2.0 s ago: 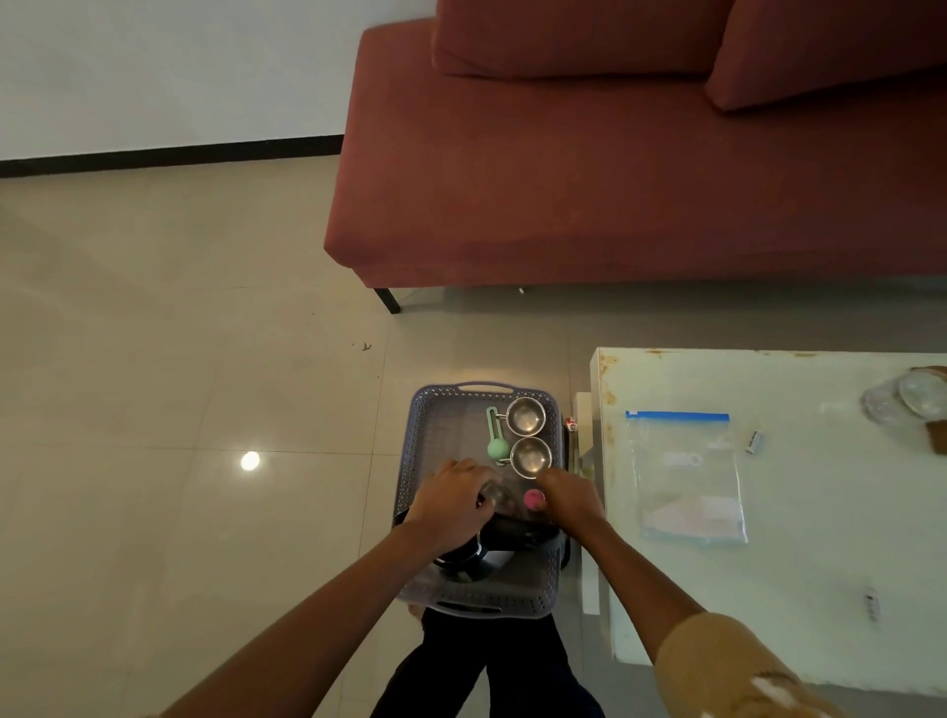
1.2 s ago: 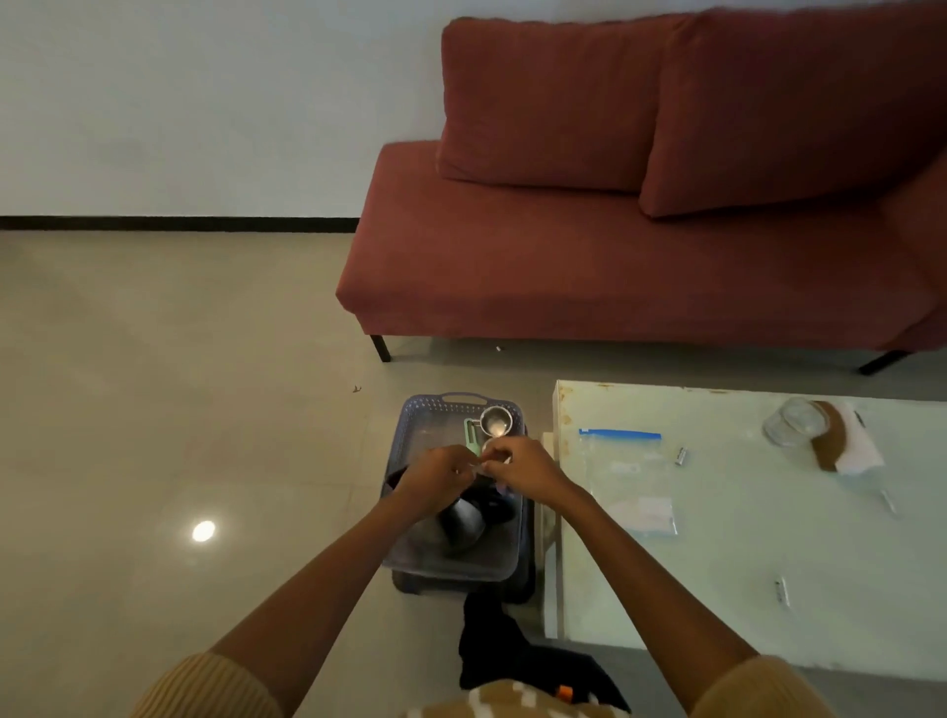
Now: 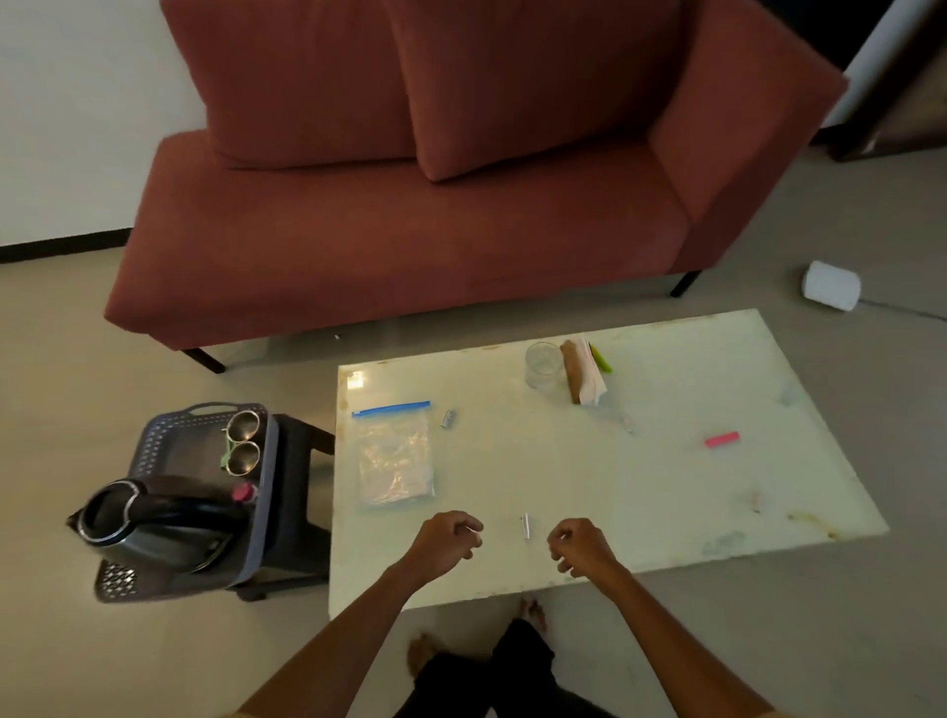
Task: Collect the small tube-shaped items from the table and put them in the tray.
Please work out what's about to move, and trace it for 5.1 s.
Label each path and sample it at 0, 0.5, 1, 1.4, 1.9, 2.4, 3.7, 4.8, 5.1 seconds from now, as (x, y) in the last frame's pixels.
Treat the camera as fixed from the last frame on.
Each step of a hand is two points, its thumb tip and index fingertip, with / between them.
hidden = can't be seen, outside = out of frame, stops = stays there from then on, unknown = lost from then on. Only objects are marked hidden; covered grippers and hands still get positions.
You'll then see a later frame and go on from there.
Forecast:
small white battery: (527, 526) (527, 526) (516, 515) (507, 506) hidden hidden hidden (596, 482) (595, 484)
small white battery: (448, 419) (448, 419) (448, 419) (448, 419) (448, 419) (450, 412) hidden (607, 487) (606, 488)
small white battery: (629, 425) (629, 425) (629, 425) (629, 425) (629, 425) (629, 425) hidden (607, 494) (600, 495)
small white battery: (756, 502) (756, 502) (756, 502) (756, 502) (756, 502) (756, 502) (756, 502) (756, 502) (710, 504)
left hand: (472, 534)/(483, 531) (476, 539)/(485, 534) (483, 527)/(492, 521) (491, 490)/(496, 494) (456, 457)/(464, 459) (450, 407)/(438, 416) (544, 447)/(551, 452) (625, 475)/(635, 475) (623, 475)/(632, 477)
right hand: (557, 544)/(551, 551) (536, 529)/(534, 515) (524, 514)/(528, 503) (504, 495)/(510, 490) (494, 479)/(489, 473) (517, 482)/(509, 476) (625, 465)/(619, 451) (750, 518)/(763, 495) (737, 509)/(741, 497)

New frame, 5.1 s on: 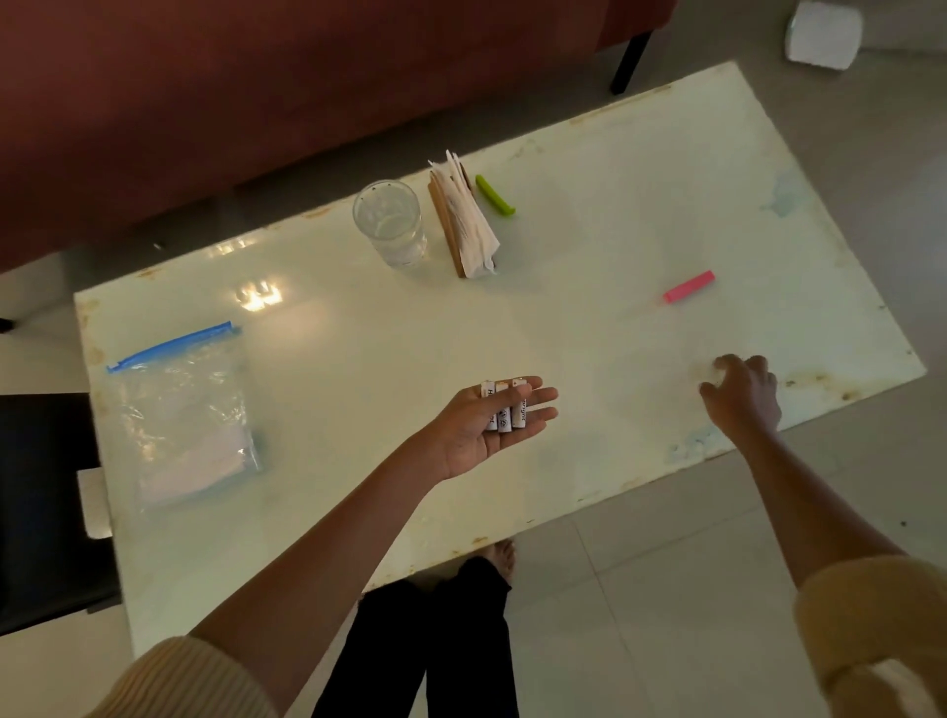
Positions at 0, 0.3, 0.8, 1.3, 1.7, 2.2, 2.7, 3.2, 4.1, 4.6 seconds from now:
small white battery: (490, 406) (473, 422) (307, 560) outside outside outside outside outside outside outside
small white battery: (503, 415) (488, 426) (304, 591) outside hidden hidden hidden outside outside outside
small white battery: (518, 404) (505, 418) (378, 530) outside outside outside outside outside outside outside
small white battery: (675, 392) (597, 418) (394, 527) outside outside outside outside outside outside outside
left hand: (528, 388)/(545, 386) (505, 392)/(532, 394) (373, 500)/(432, 505) outside unknown
right hand: (715, 389)/(719, 368) (593, 426)/(602, 416) (377, 540)/(381, 498) outside outside outside outside outside outside outside

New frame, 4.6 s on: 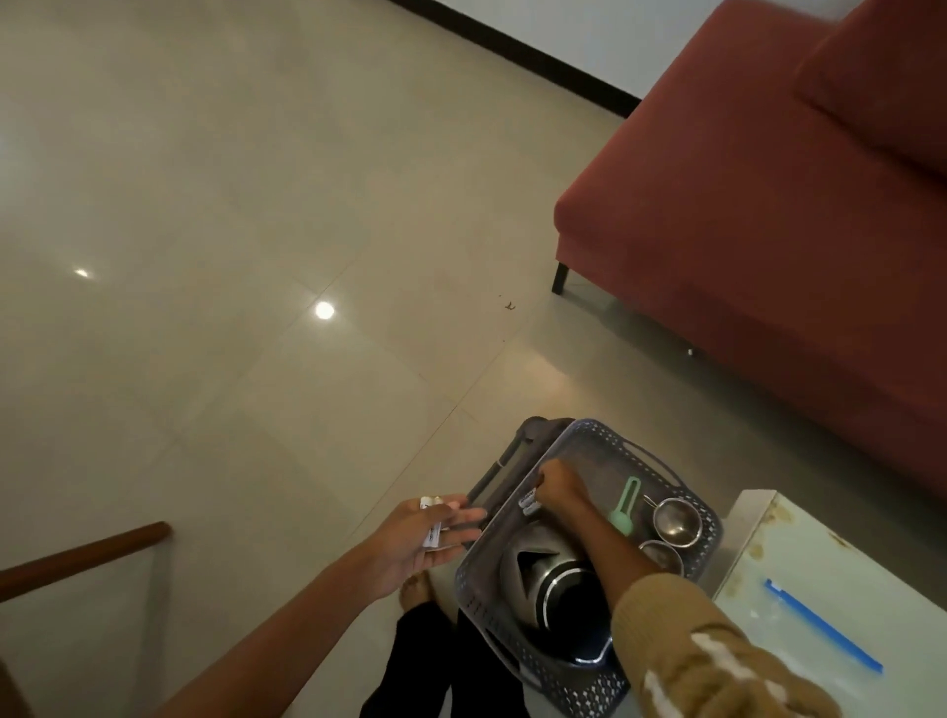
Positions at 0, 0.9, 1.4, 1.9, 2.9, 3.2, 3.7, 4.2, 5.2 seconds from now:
small white battery: (428, 518) (417, 525) (403, 528) (401, 533) (449, 523) (478, 522) (538, 495) (538, 499) (506, 529)
small white battery: (436, 529) (427, 541) (415, 543) (414, 547) (465, 527) (481, 520) (538, 503) (540, 508) (538, 515)
small white battery: (533, 506) (509, 531) (494, 572) stops
small white battery: (528, 499) (503, 525) (485, 552) (487, 555) (483, 573) stops
left hand: (457, 505)/(471, 501) (448, 516)/(460, 511) (435, 518)/(449, 510) (434, 524)/(447, 515) (486, 565)/(489, 533) (507, 543)/(506, 526) (484, 500)/(487, 485) (468, 501)/(475, 493) (445, 514)/(455, 505)
right hand: (542, 489)/(536, 488) (524, 509)/(518, 512) (509, 546)/(502, 550) (508, 550)/(513, 551) (451, 523)/(431, 505) (491, 526)/(477, 506) (556, 497)/(546, 483) (553, 499)/(546, 496) (548, 491)/(546, 502)

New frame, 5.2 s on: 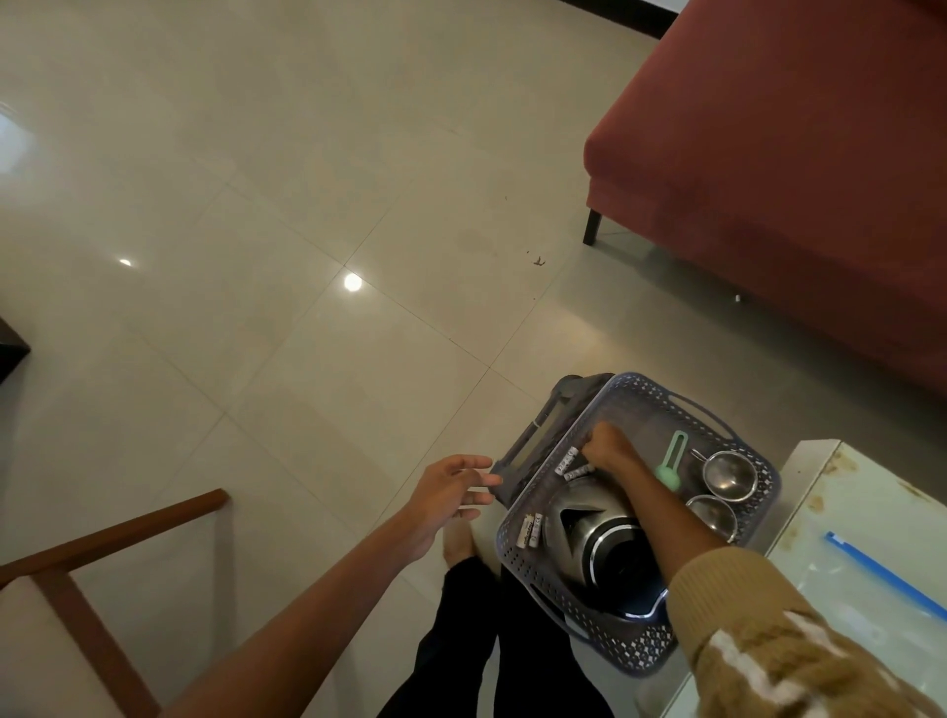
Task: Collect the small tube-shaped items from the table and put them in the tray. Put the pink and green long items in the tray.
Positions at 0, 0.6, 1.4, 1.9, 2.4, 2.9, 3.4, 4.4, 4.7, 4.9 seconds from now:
small white battery: (579, 472) (553, 487) (543, 500) (547, 557) hidden hidden hidden hidden hidden hidden
left hand: (483, 473)/(493, 465) (474, 485)/(484, 476) (474, 489)/(485, 481) (534, 502)/(543, 483) outside outside outside outside outside outside
right hand: (588, 448)/(586, 459) (577, 467)/(569, 477) (560, 483)/(559, 491) (583, 483)/(564, 475) outside outside outside outside outside outside

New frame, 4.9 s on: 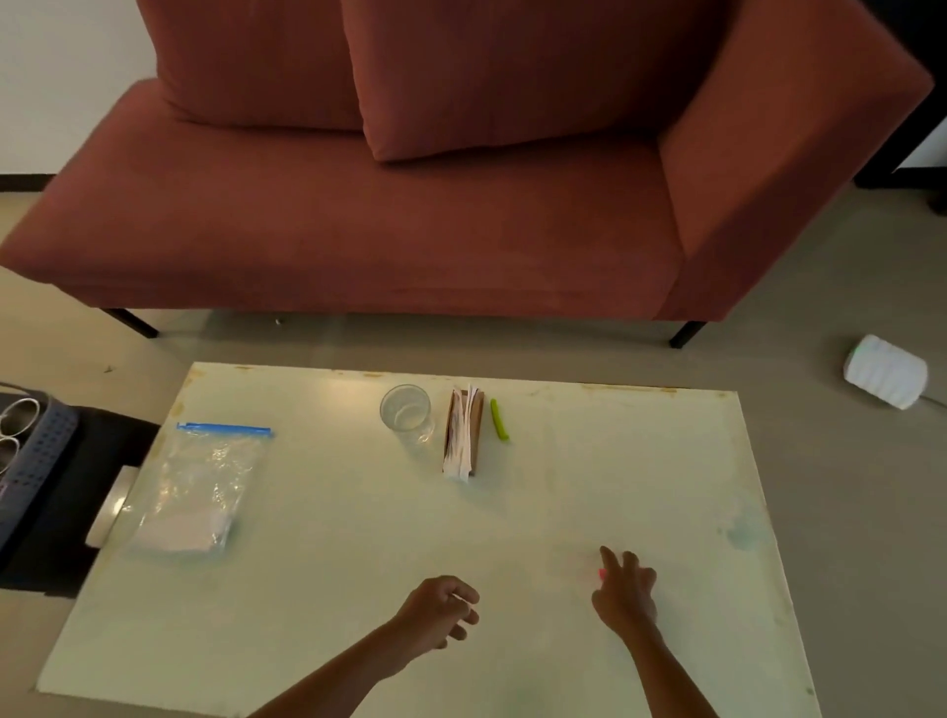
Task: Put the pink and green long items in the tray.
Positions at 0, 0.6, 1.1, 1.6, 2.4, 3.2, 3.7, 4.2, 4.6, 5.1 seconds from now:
long pink clip: (604, 573) (579, 578) (475, 562) (431, 497) (386, 458) (191, 616) outside outside outside outside
long green clip: (499, 419) (499, 419) (499, 419) (499, 419) (473, 424) (155, 642) outside outside outside outside
left hand: (458, 609)/(477, 605) (452, 568)/(468, 562) (488, 538)/(493, 565) (446, 485)/(454, 489) (405, 444)/(410, 447) (206, 588)/(257, 563) outside outside outside outside
right hand: (608, 585)/(604, 551) (576, 571)/(583, 585) (475, 562)/(469, 568) (491, 483)/(497, 466) (474, 452)/(475, 437) (203, 622)/(186, 663) outside outside outside outside

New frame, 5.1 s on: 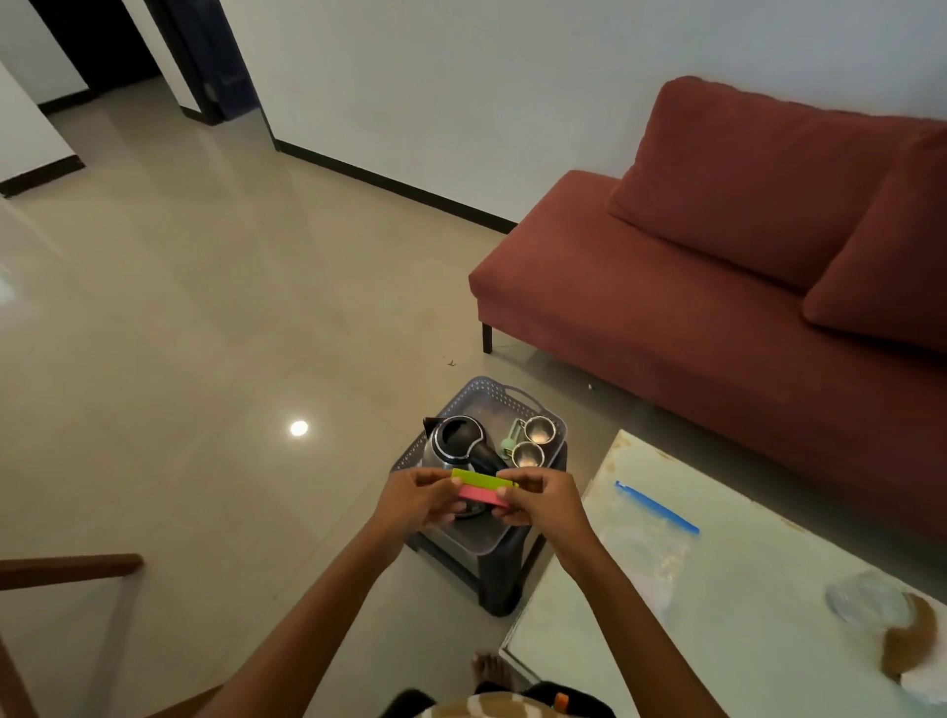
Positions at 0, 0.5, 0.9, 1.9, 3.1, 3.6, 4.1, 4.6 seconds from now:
long pink clip: (482, 494) (399, 403) (368, 368) (452, 379) (444, 438) (447, 439) (447, 439) hidden
long green clip: (482, 480) (399, 389) (365, 355) (450, 364) (440, 423) stops
left hand: (461, 479)/(462, 476) (384, 398)/(385, 397) (356, 363)/(362, 367) (404, 345)/(412, 344) (393, 383)/(406, 381) (407, 380)/(414, 379) (412, 374)/(425, 374) (437, 420)/(452, 421)
right hand: (497, 489)/(497, 474) (427, 408)/(424, 394) (396, 372)/(398, 358) (477, 377)/(474, 369) (459, 423)/(453, 425) (466, 427)/(461, 434) (473, 381)/(466, 381) (472, 423)/(459, 412)

